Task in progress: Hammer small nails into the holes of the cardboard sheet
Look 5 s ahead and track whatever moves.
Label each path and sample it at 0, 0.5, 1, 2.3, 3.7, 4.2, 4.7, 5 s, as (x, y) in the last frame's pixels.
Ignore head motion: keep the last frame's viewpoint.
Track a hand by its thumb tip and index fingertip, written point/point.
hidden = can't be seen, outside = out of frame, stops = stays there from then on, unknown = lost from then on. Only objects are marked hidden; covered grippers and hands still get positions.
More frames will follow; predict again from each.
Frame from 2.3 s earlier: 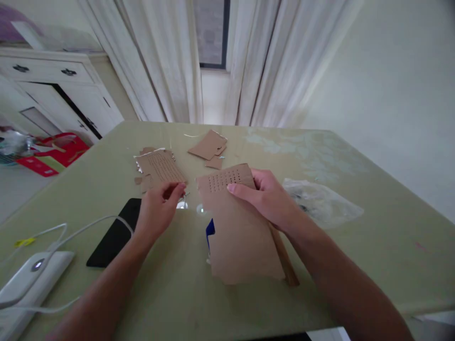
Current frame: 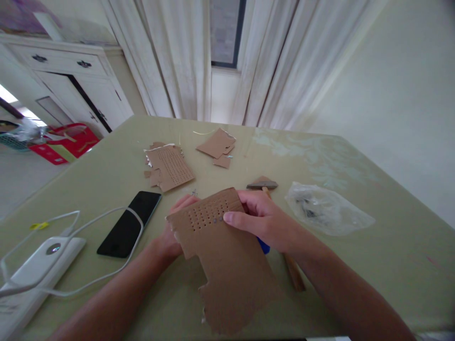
perforated cardboard sheet: (226, 258) (223, 266) (227, 241) (225, 237) (213, 244) (212, 247) (221, 232) (218, 240)
right hand: (222, 217)/(217, 218) (220, 227)/(216, 225) (227, 206)/(219, 201) (220, 208)/(220, 207) (227, 201)/(217, 199) (212, 226)/(214, 203) (227, 193)/(227, 180) (220, 209)/(220, 199)

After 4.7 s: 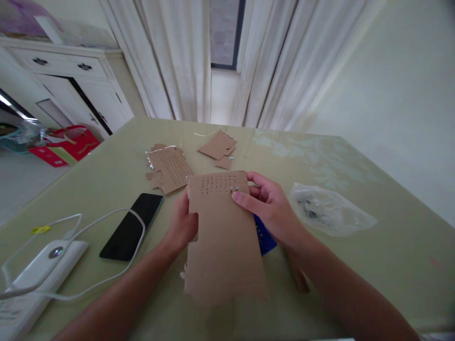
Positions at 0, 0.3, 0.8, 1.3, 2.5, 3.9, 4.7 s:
perforated cardboard sheet: (223, 234) (221, 241) (221, 239) (265, 232) (264, 240) (254, 248) (254, 248)
wooden-handled hammer: (294, 265) (294, 265) (294, 265) (294, 265) (294, 265) (286, 233) (303, 231)
small nail: hidden (220, 206) (213, 210) (198, 194) hidden hidden hidden
left hand: (200, 191)/(204, 182) (215, 206)/(219, 192) (205, 212)/(212, 215) (198, 194)/(198, 195) (212, 199)/(214, 199) (200, 188)/(197, 183) (185, 196)/(182, 198)
right hand: (231, 195)/(230, 182) (224, 211)/(223, 201) (223, 210)/(221, 208) (270, 192)/(264, 183) (267, 203)/(259, 204) (264, 199)/(269, 196) (275, 196)/(271, 196)

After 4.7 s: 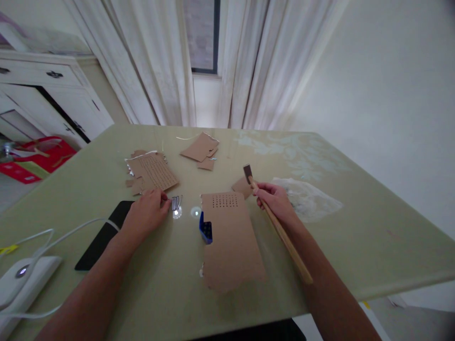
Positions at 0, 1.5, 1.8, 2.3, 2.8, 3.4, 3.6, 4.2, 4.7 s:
wooden-handled hammer: (274, 220) (271, 226) (271, 226) (271, 227) (269, 226) (266, 227) (267, 223) (257, 210) (263, 209)
left hand: (168, 200)/(165, 203) (207, 201)/(208, 204) (208, 202)/(209, 205) (208, 202)/(209, 204) (211, 203)/(211, 206) (214, 204)/(212, 208) (215, 205)/(215, 208) (216, 205)/(219, 205) (216, 205)/(220, 204)
right hand: (253, 191)/(251, 192) (250, 190)/(246, 189) (250, 190)/(246, 190) (249, 192)/(244, 189) (247, 192)/(243, 190) (246, 192)/(243, 189) (250, 190)/(244, 188) (242, 199)/(246, 206) (242, 196)/(248, 204)

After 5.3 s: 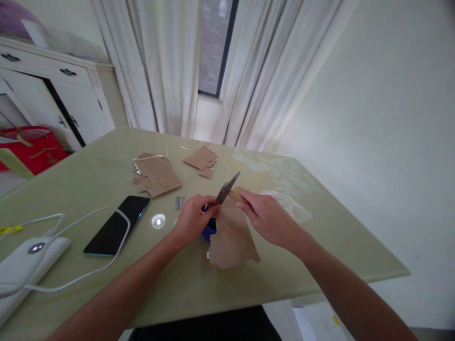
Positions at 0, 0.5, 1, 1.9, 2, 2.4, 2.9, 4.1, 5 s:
perforated cardboard sheet: (230, 234) (230, 234) (231, 232) (227, 231) (228, 232) (228, 232) (228, 232) (230, 240) (227, 243)
wooden-handled hammer: (255, 207) (266, 223) (260, 231) (259, 224) (261, 216) (252, 206) (255, 201) (258, 217) (261, 230)
left hand: (217, 205)/(220, 204) (217, 203)/(217, 204) (216, 201)/(215, 202) (213, 203)/(214, 205) (213, 203)/(215, 205) (214, 204)/(217, 208) (215, 206)/(215, 207) (221, 214)/(214, 192) (171, 199)/(166, 202)
right hand: (242, 198)/(244, 205) (241, 204)/(252, 209) (240, 207)/(248, 208) (239, 197)/(244, 205) (243, 193)/(247, 205) (235, 198)/(240, 207) (237, 193)/(242, 204) (246, 189)/(241, 196) (244, 199)/(243, 204)

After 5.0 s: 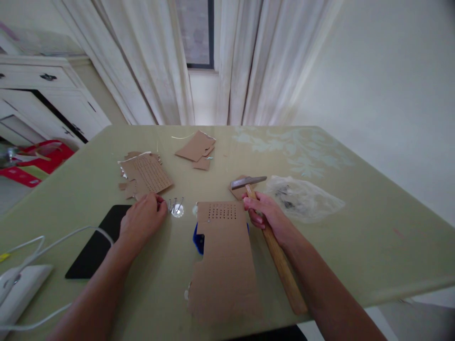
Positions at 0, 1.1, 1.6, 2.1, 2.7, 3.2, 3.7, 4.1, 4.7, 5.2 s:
perforated cardboard sheet: (224, 258) (212, 273) stops
wooden-handled hammer: (269, 237) (258, 246) (258, 247) (258, 247) (258, 247) (258, 247) (260, 244) (271, 233) (259, 241) (276, 256)
left hand: (163, 202)/(160, 205) (198, 218)/(200, 219) (200, 219)/(203, 221) (200, 219)/(203, 222) (200, 219)/(204, 221) (199, 220)/(204, 222) (200, 220)/(205, 222) (205, 220)/(209, 222) stops
right hand: (243, 198)/(245, 202) (233, 203)/(231, 206) (234, 203)/(231, 206) (234, 202)/(232, 207) (233, 203)/(233, 209) (233, 202)/(231, 207) (237, 200)/(231, 205) (251, 192)/(247, 195) (228, 225)/(244, 243) (228, 226)/(244, 243)

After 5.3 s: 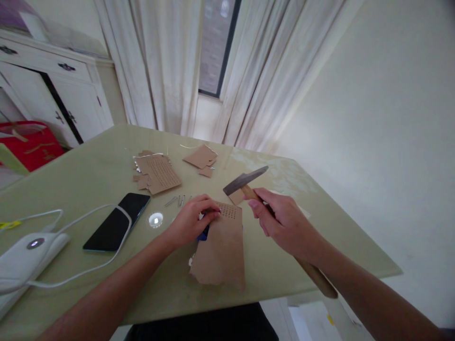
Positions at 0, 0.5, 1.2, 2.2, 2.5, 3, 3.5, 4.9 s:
wooden-handled hammer: (276, 221) (270, 227) (262, 226) (253, 233) (254, 234) (251, 233) (247, 234) (248, 236)
small nail: hidden hidden hidden hidden hidden (169, 201) (195, 191) (219, 215)
left hand: (217, 212)/(219, 216) (223, 224)/(222, 212) (221, 220)/(220, 200) (203, 201)/(199, 195) (170, 196)/(165, 198) (168, 200)/(163, 205) (192, 192)/(193, 192) (216, 213)/(216, 217)
right hand: (246, 204)/(253, 217) (242, 208)/(250, 221) (244, 196)/(243, 206) (239, 196)/(229, 205) (236, 203)/(231, 203) (235, 201)/(230, 203) (235, 199)/(226, 205) (236, 198)/(226, 204)

